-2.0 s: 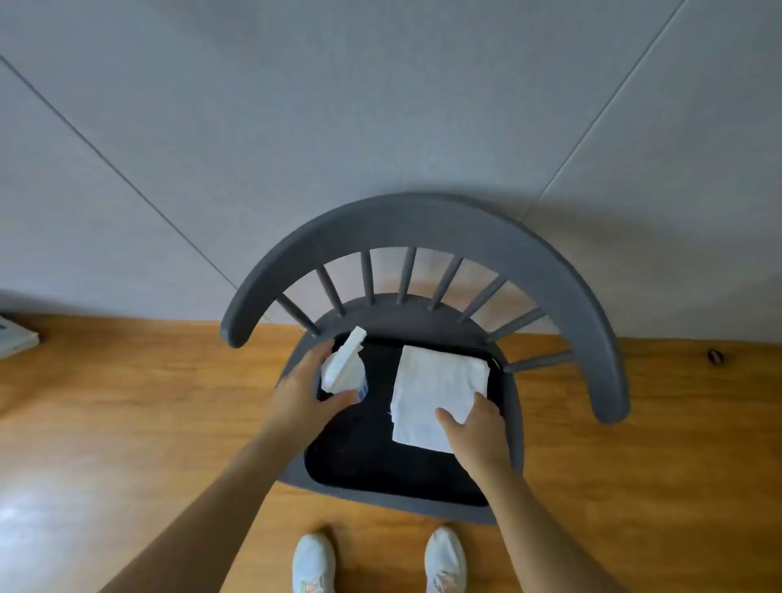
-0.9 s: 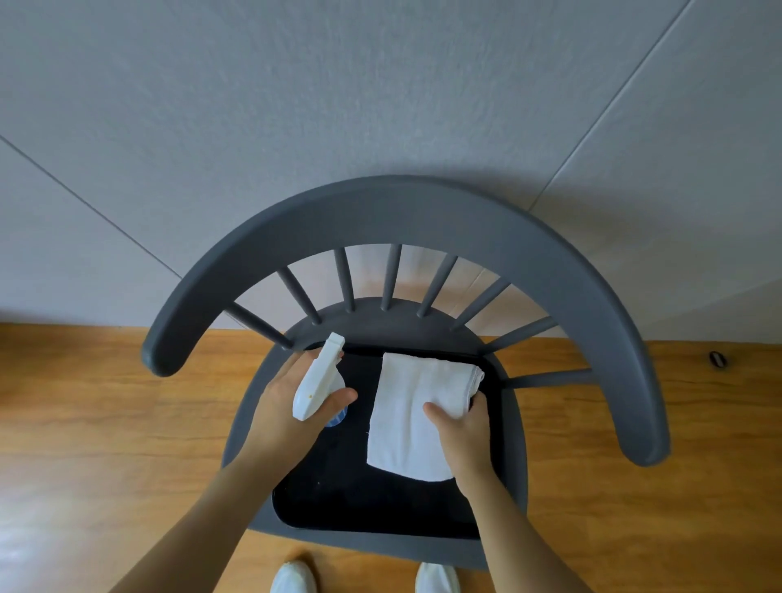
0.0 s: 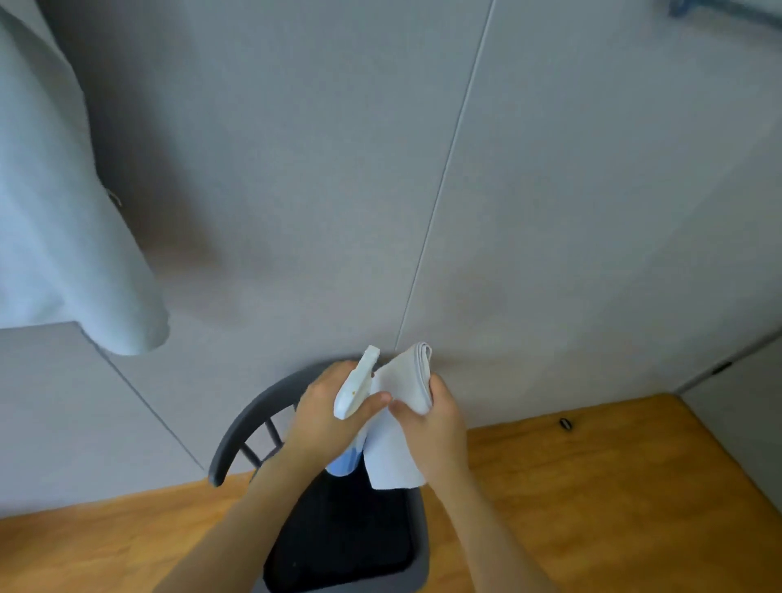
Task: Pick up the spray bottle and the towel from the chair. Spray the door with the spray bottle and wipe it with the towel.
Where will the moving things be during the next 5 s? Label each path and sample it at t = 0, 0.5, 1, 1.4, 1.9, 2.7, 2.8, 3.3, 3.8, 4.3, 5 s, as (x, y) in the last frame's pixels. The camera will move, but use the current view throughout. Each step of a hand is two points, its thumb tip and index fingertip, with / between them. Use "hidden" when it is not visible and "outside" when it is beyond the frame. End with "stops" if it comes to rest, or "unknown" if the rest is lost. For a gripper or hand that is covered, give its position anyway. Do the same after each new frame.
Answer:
spray bottle with blue liquid: (349, 425) (523, 430) outside outside outside outside outside outside outside outside outside
white folded towel: (398, 418) (588, 427) outside outside outside outside outside outside outside outside outside
left hand: (385, 395)/(368, 379) (586, 389)/(565, 372) outside outside outside outside outside outside outside outside outside
right hand: (387, 393)/(407, 378) (586, 391)/(607, 369) outside outside outside outside outside outside outside outside outside

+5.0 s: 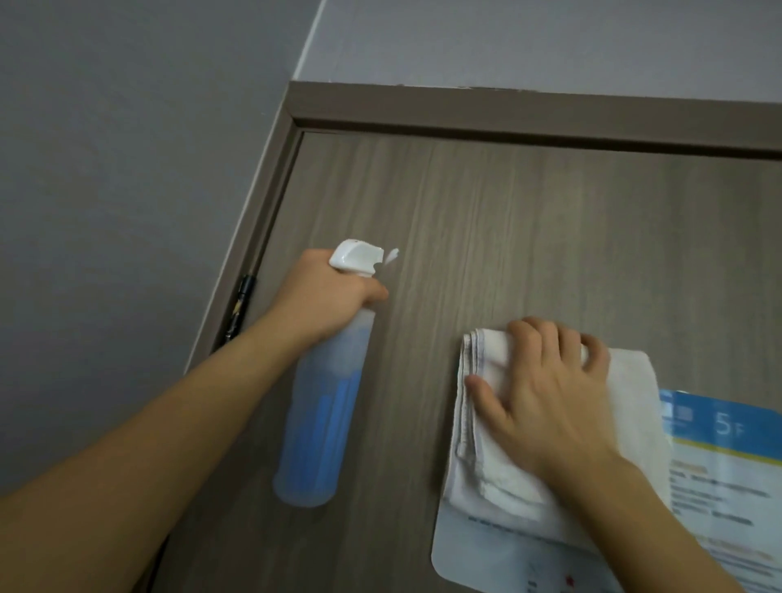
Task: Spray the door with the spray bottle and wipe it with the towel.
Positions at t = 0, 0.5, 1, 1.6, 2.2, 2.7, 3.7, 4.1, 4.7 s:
spray bottle with blue liquid: (330, 379) (331, 369) (308, 380) (278, 389) (249, 392) (221, 382) (210, 377) (208, 391) (208, 401)
white folded towel: (552, 434) (552, 437) (537, 442) (489, 318) (415, 328) (415, 247) (408, 246) (408, 236) (393, 330)
left hand: (388, 293)/(371, 295) (374, 291)/(364, 288) (355, 297)/(337, 295) (324, 301)/(308, 301) (292, 304)/(284, 303) (272, 291)/(265, 295) (256, 278)/(245, 281) (247, 290)/(236, 295) (253, 304)/(241, 308)
right hand: (478, 371)/(516, 341) (479, 370)/(519, 346) (460, 389)/(526, 348) (406, 272)/(470, 251) (326, 307)/(378, 274) (330, 212)/(390, 190) (333, 226)/(377, 191) (332, 219)/(383, 181) (319, 313)/(379, 279)

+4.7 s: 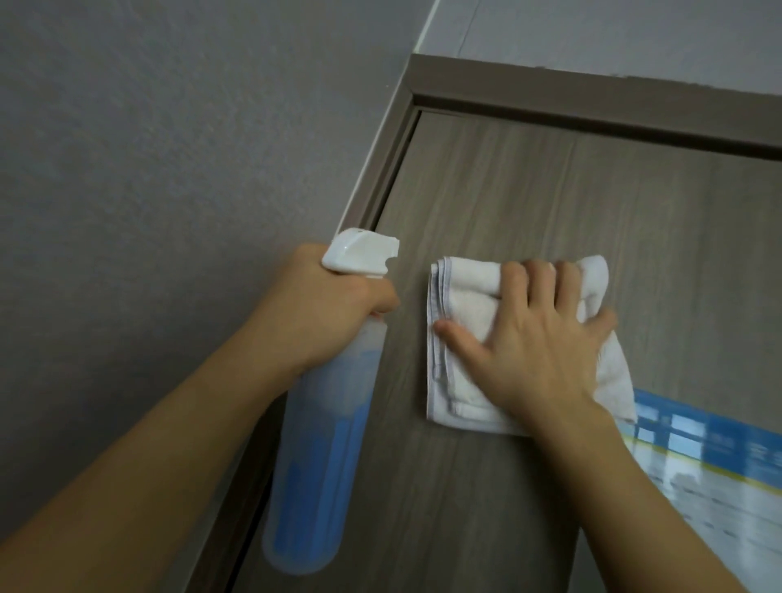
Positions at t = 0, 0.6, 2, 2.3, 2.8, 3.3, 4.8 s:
spray bottle with blue liquid: (331, 403) (326, 388) (334, 376) (351, 379) (337, 380) (409, 386) (348, 316)
white folded towel: (527, 346) (530, 198) (539, 250) (535, 336) (548, 201) (571, 330) (507, 187)
left hand: (390, 299)/(370, 301) (383, 282)/(364, 280) (396, 271)/(373, 272) (411, 276)/(388, 273) (402, 273)/(383, 273) (477, 286)/(446, 288) (401, 217)/(390, 211)
right hand: (444, 316)/(506, 284) (461, 150)/(536, 119) (474, 232)/(513, 205) (470, 318)/(508, 293) (487, 180)/(530, 152) (499, 302)/(537, 275) (447, 163)/(486, 133)

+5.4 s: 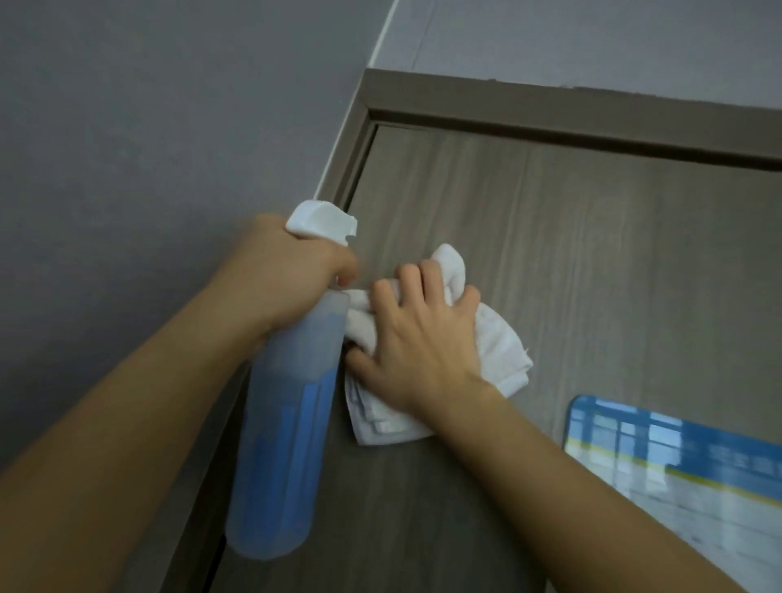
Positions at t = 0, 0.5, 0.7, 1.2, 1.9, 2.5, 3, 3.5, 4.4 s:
spray bottle with blue liquid: (295, 385) (317, 402) (367, 415) (556, 450) (629, 452) (547, 444) (492, 436) (519, 438) (638, 461)
white folded towel: (431, 351) (478, 309) (545, 362) (778, 484) outside (679, 311) (678, 310) (693, 294) outside
left hand: (362, 272)/(345, 273) (401, 281)/(380, 295) (440, 300)/(423, 295) (632, 334)/(581, 326) (689, 341)/(683, 332) (630, 323)/(595, 320) (568, 324)/(524, 319) (599, 323)/(553, 314) (730, 341)/(664, 327)
right hand: (350, 342)/(389, 311) (420, 282)/(456, 253) (480, 332)/(515, 307) (688, 439)/(725, 410) (760, 483)/outside (616, 270)/(655, 246) (609, 272)/(656, 249) (621, 259)/(666, 231) (731, 368)/(755, 338)

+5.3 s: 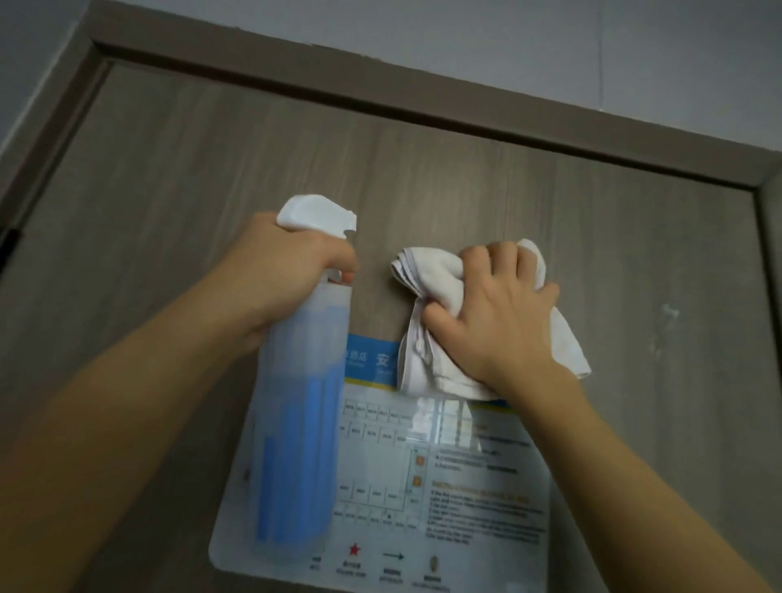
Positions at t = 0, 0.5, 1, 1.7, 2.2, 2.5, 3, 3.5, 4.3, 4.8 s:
spray bottle with blue liquid: (304, 381) (305, 379) (326, 438) (378, 451) (393, 476) (450, 500) (620, 476) (640, 476) (631, 477) (571, 459)
white folded towel: (486, 324) (501, 220) (508, 312) (538, 210) (545, 359) (600, 461) (738, 450) (757, 458) (732, 463) (678, 328)
left hand: (360, 271)/(348, 270) (374, 271)/(358, 277) (385, 328)/(364, 326) (434, 339)/(400, 333) (446, 360)/(426, 355) (505, 379)/(483, 371) (667, 368)/(635, 361) (697, 374)/(653, 358) (689, 376)/(649, 365) (626, 356)/(587, 347)
right hand: (431, 297)/(467, 274) (452, 189)/(493, 169) (457, 287)/(490, 262) (493, 180)/(530, 157) (497, 333)/(524, 312) (554, 418)/(576, 394) (678, 414)/(705, 394) (698, 422)/(720, 399) (671, 423)/(697, 401) (638, 294)/(671, 278)

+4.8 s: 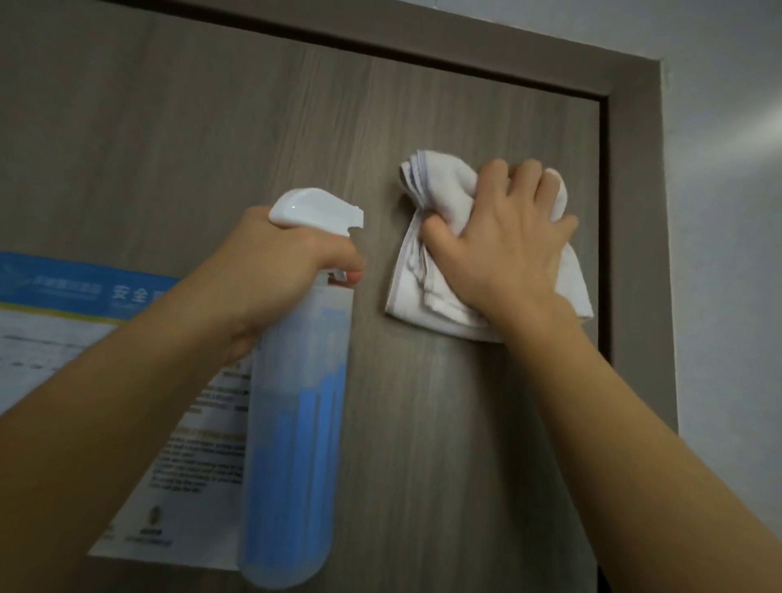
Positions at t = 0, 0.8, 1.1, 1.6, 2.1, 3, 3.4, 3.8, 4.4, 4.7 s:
spray bottle with blue liquid: (299, 391) (285, 381) (280, 376) (261, 373) (199, 372) (280, 346) (241, 348) (257, 364) (249, 382) (251, 391)
white folded towel: (485, 251) (471, 193) (457, 307) (459, 206) (422, 279) (533, 159) (458, 168) (428, 205) (462, 245) (408, 260)
left hand: (363, 270)/(352, 268) (344, 250)/(339, 252) (339, 248)/(334, 253) (316, 246)/(315, 249) (250, 230)/(258, 232) (333, 220)/(331, 223) (293, 222)/(293, 219) (312, 233)/(315, 235) (307, 254)/(309, 253) (310, 268)/(309, 254)
right hand: (434, 211)/(481, 194) (415, 147)/(468, 128) (395, 266)/(448, 249) (400, 158)/(452, 140) (359, 238)/(410, 219) (495, 111)/(548, 98) (407, 121)/(462, 101) (371, 164)/(416, 138) (414, 196)/(471, 179) (350, 219)/(398, 194)

